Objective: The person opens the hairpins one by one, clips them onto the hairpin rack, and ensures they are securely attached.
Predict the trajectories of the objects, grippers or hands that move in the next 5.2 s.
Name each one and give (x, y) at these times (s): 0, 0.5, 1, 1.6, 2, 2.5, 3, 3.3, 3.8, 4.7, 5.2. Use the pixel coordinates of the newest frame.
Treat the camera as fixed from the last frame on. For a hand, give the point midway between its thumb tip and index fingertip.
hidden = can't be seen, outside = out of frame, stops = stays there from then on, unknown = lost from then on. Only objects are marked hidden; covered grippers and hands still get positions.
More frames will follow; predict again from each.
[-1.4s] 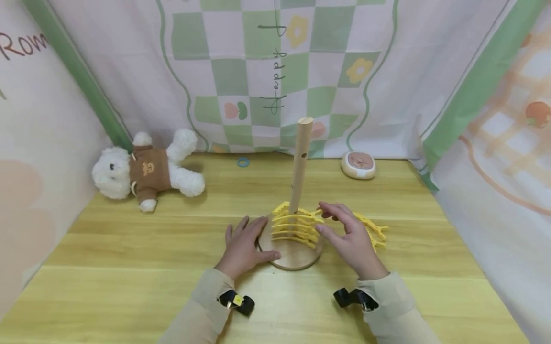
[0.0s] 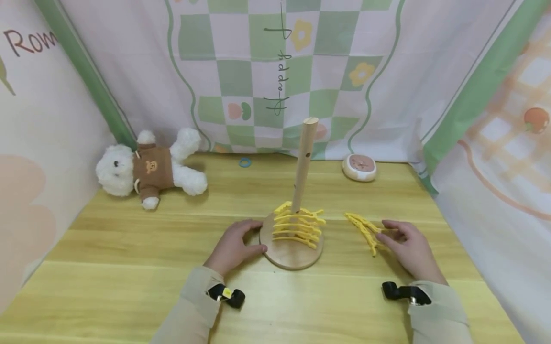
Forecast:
yellow hairpin: (368, 223) (367, 221) (369, 223) (374, 220) (376, 218) (378, 214) (372, 207) (362, 204) (340, 205) (309, 200) (306, 202)
right hand: (390, 227) (392, 230) (393, 228) (403, 219) (397, 227) (400, 222) (393, 217) (386, 216) (364, 215) (331, 207) (327, 207)

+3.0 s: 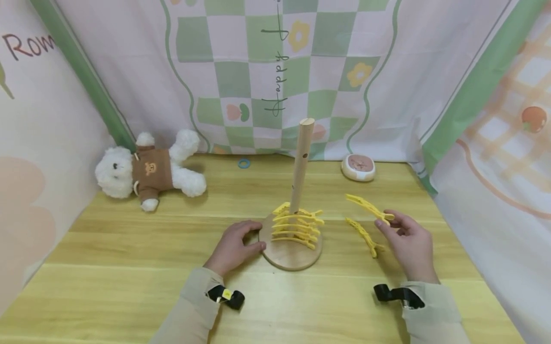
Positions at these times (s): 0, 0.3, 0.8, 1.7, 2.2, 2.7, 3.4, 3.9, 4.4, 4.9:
yellow hairpin: (370, 207) (360, 204) (338, 205) (308, 201) (305, 203) (302, 204) stops
right hand: (392, 217) (384, 216) (362, 215) (330, 207) (325, 208) (325, 208) (334, 204) (354, 215) (375, 222) (385, 243)

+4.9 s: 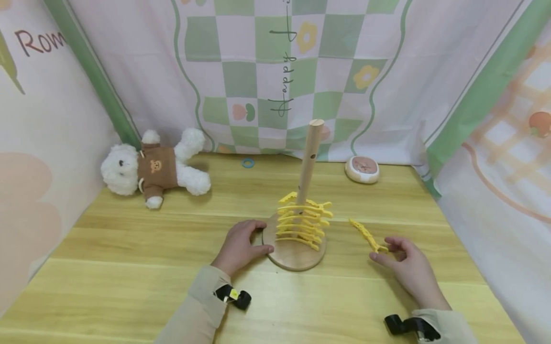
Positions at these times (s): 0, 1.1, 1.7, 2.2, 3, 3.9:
yellow hairpin: (368, 237) (389, 233) (374, 219) (362, 209) (334, 199) hidden
right hand: (389, 245) (407, 238) (393, 229) (385, 220) (355, 208) unknown

